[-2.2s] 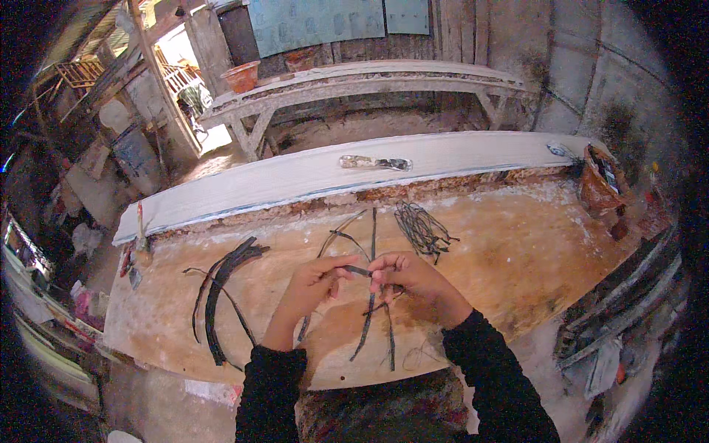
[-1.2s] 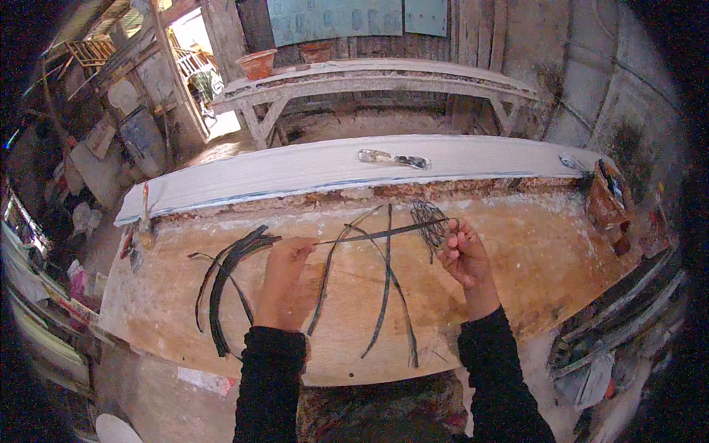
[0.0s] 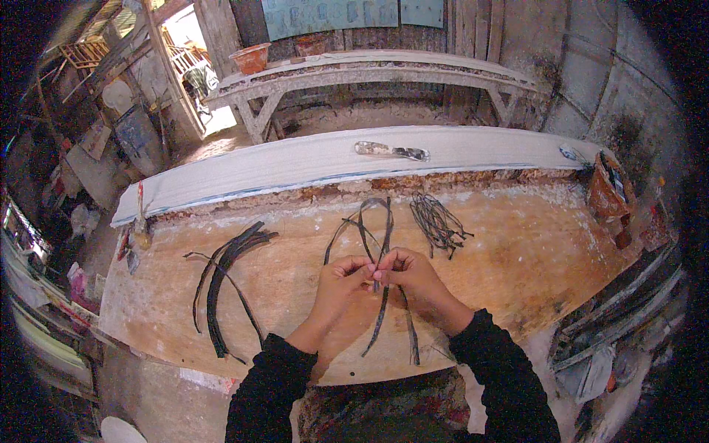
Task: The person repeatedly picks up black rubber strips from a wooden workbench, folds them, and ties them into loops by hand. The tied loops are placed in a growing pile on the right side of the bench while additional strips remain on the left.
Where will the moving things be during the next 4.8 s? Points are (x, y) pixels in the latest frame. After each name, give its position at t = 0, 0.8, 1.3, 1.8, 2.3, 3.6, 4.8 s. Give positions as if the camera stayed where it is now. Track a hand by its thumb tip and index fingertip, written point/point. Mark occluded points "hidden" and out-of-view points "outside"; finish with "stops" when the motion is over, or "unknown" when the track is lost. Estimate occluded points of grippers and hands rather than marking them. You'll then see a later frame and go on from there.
black rubber strip: (363, 225) (354, 236) (336, 227) (337, 231) (327, 239) (384, 230) (404, 249)

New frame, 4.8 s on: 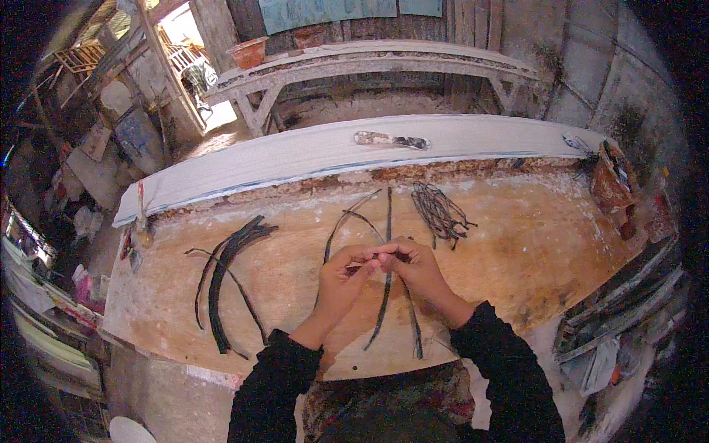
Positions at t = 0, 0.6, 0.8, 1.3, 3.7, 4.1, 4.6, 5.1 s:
black rubber strip: (408, 240) (404, 234) (403, 232) (390, 237) (350, 245) stops
left hand: (375, 264)/(373, 254) (376, 269)/(381, 254) (375, 271)/(384, 254) (375, 259)/(373, 255) (349, 246)/(349, 245) stops
right hand: (380, 258)/(374, 255) (382, 266)/(379, 261) (383, 266)/(381, 262) (382, 263)/(385, 258) (354, 246)/(349, 241) (355, 242)/(350, 238) stops

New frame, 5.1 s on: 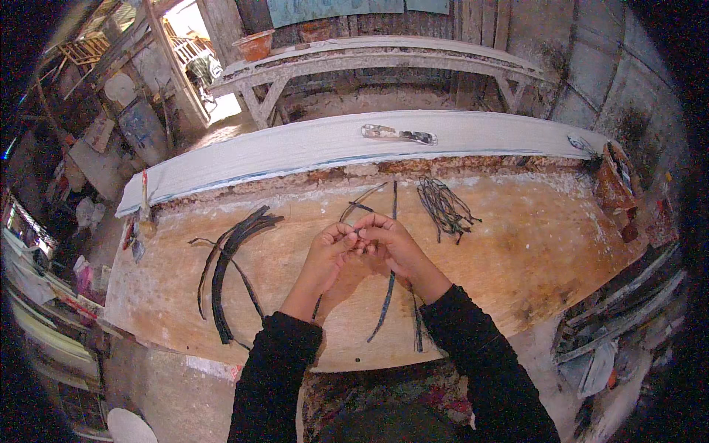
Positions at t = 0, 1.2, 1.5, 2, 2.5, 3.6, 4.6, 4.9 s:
black rubber strip: (357, 233) (373, 216) (372, 223) (363, 217) (379, 233) (335, 216) (344, 212) (348, 210)
left hand: (354, 234)/(355, 233) (368, 243)/(362, 222) (363, 244)/(362, 231) (337, 225)/(335, 225) (361, 251)/(357, 238) (342, 230)/(341, 227) (309, 221)/(314, 217) (342, 232)/(339, 234)
right hand: (362, 231)/(356, 227) (366, 223)/(362, 217) (378, 214)/(376, 214) (394, 203)/(382, 196) (387, 220)/(389, 207) (337, 199)/(339, 193) (295, 187)/(297, 184) (378, 189)/(373, 183)

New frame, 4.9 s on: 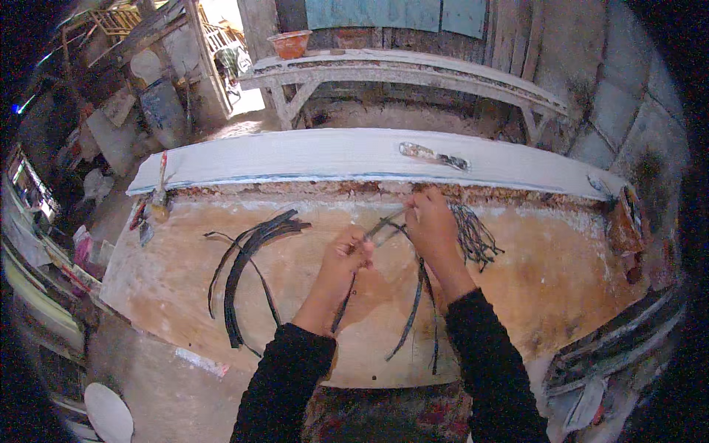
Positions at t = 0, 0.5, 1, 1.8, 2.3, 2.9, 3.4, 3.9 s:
black rubber strip: (382, 226) (388, 245) (400, 256) (383, 261) (402, 254) (381, 243) (402, 253) (398, 247)
left hand: (376, 248)/(372, 249) (367, 238)/(361, 242) (388, 256)/(384, 257) (360, 239)/(355, 242) (390, 261)/(386, 258) (358, 231)/(353, 235) (386, 256)/(383, 258) (377, 251)/(368, 255)
right hand: (414, 209)/(409, 202) (425, 251)/(418, 251) (415, 258)/(419, 257) (407, 273)/(401, 273) (415, 250)/(418, 247) (408, 256)/(406, 253) (417, 255)/(420, 247) (421, 247)/(424, 246)

